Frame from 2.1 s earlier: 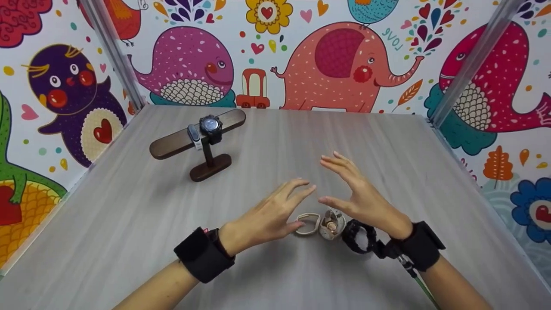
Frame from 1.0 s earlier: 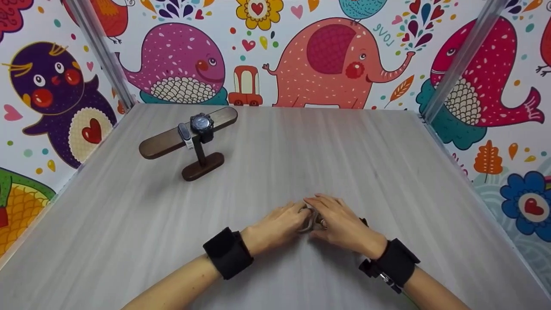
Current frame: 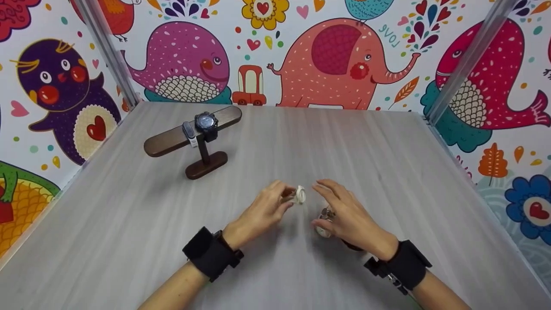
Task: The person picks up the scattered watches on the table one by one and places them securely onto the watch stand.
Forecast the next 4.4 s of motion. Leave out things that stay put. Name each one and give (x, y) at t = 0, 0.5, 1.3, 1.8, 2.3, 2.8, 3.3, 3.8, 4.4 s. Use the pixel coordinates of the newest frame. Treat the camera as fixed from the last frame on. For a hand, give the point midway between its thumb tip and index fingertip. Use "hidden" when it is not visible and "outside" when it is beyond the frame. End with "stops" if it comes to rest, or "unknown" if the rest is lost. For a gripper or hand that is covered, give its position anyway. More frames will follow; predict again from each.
cream watch with gold-toned dial: (299, 195) (301, 180) (308, 186) (304, 187) (269, 179) (190, 156) (144, 153) (145, 150) (148, 147)
left hand: (294, 203) (296, 190) (303, 190) (305, 190) (268, 184) (189, 162) (144, 158) (146, 155) (150, 152)
right hand: (313, 209) (314, 191) (311, 191) (308, 191) (298, 179) (281, 147) (265, 128) (258, 120) (239, 119)

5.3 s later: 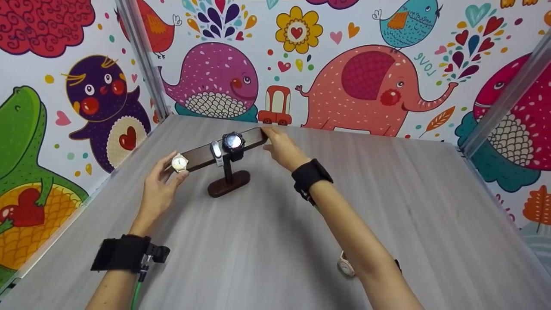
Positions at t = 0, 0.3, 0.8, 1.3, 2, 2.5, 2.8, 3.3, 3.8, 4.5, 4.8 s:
cream watch with gold-toned dial: (179, 163) (185, 161) (196, 158) (200, 156) (206, 154) stops
left hand: (182, 167) (188, 163) (199, 160) (203, 161) (210, 159) (210, 160) (219, 152) (288, 171) (336, 202) (381, 260) (382, 275)
right hand: (262, 141) (262, 141) (262, 143) (262, 143) (262, 144) (262, 144) (271, 135) (312, 150) (373, 184) (395, 252) (385, 269)

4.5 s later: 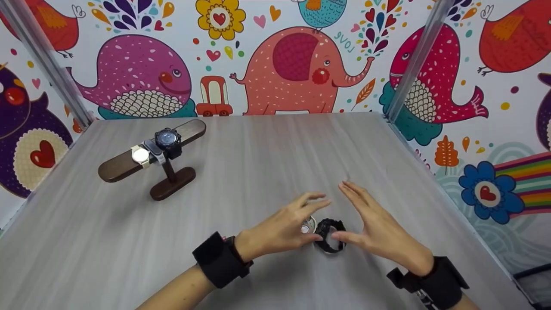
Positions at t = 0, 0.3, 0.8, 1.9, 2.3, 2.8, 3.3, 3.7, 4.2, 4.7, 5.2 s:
chunky black watch: (330, 236) (331, 235) (333, 235) (317, 205) (307, 198) (296, 202) (285, 201) (247, 194) (173, 196) (106, 192) (102, 181)
left hand: (325, 223) (329, 236) (328, 241) (314, 211) (307, 208) (298, 206) (286, 206) (250, 199) (177, 203) (109, 196) (106, 184)
right hand: (336, 213) (331, 231) (326, 240) (320, 212) (309, 203) (301, 203) (288, 201) (247, 196) (216, 172) (216, 144) (197, 130)

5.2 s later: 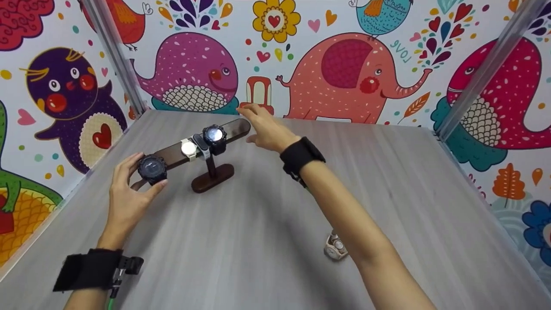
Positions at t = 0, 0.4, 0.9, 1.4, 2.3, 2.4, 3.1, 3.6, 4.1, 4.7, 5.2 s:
chunky black watch: (152, 169) (157, 162) (168, 157) stops
rose-gold watch with white strap: (337, 243) (337, 243) (337, 243) (337, 243) (337, 243) (337, 243) (337, 243) (342, 239) (348, 211) (355, 198) (352, 201)
left hand: (155, 172) (160, 165) (171, 160) (173, 160) (269, 166) (284, 176) (336, 234) (334, 236) (330, 212) (333, 201) (333, 205)
right hand: (241, 130) (237, 134) (238, 134) (238, 135) (289, 149) (300, 160) (336, 238) (337, 241) (346, 215) (359, 203) (356, 205)

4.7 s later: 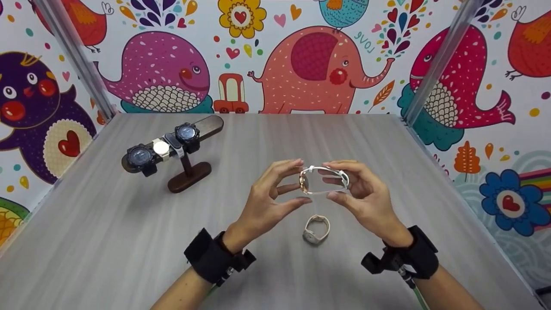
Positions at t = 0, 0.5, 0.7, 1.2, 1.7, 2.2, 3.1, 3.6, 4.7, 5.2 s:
rose-gold watch with white strap: (323, 180) (320, 183) (318, 183) (298, 179) (298, 185) (294, 181) (250, 148) (235, 128) (222, 119) (217, 120)
left hand: (305, 186) (305, 190) (304, 190) (297, 188) (298, 190) (293, 187) (245, 153) (140, 153) (143, 163) (145, 163)
right hand: (329, 185) (327, 188) (326, 187) (308, 185) (298, 190) (295, 185) (252, 152) (234, 134) (222, 125) (217, 126)

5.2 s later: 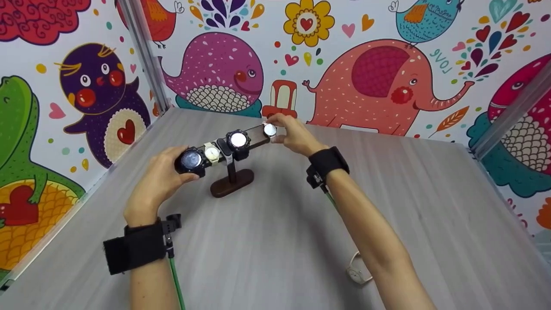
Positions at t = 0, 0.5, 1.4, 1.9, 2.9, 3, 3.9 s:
rose-gold watch with white strap: (269, 130) (262, 132) (255, 135) stops
left hand: (194, 166) (195, 166) (193, 166) (193, 166) (200, 157) (211, 155) (351, 250)
right hand: (267, 135) (259, 137) (251, 140) (252, 139) (328, 202) (336, 218) (357, 281)

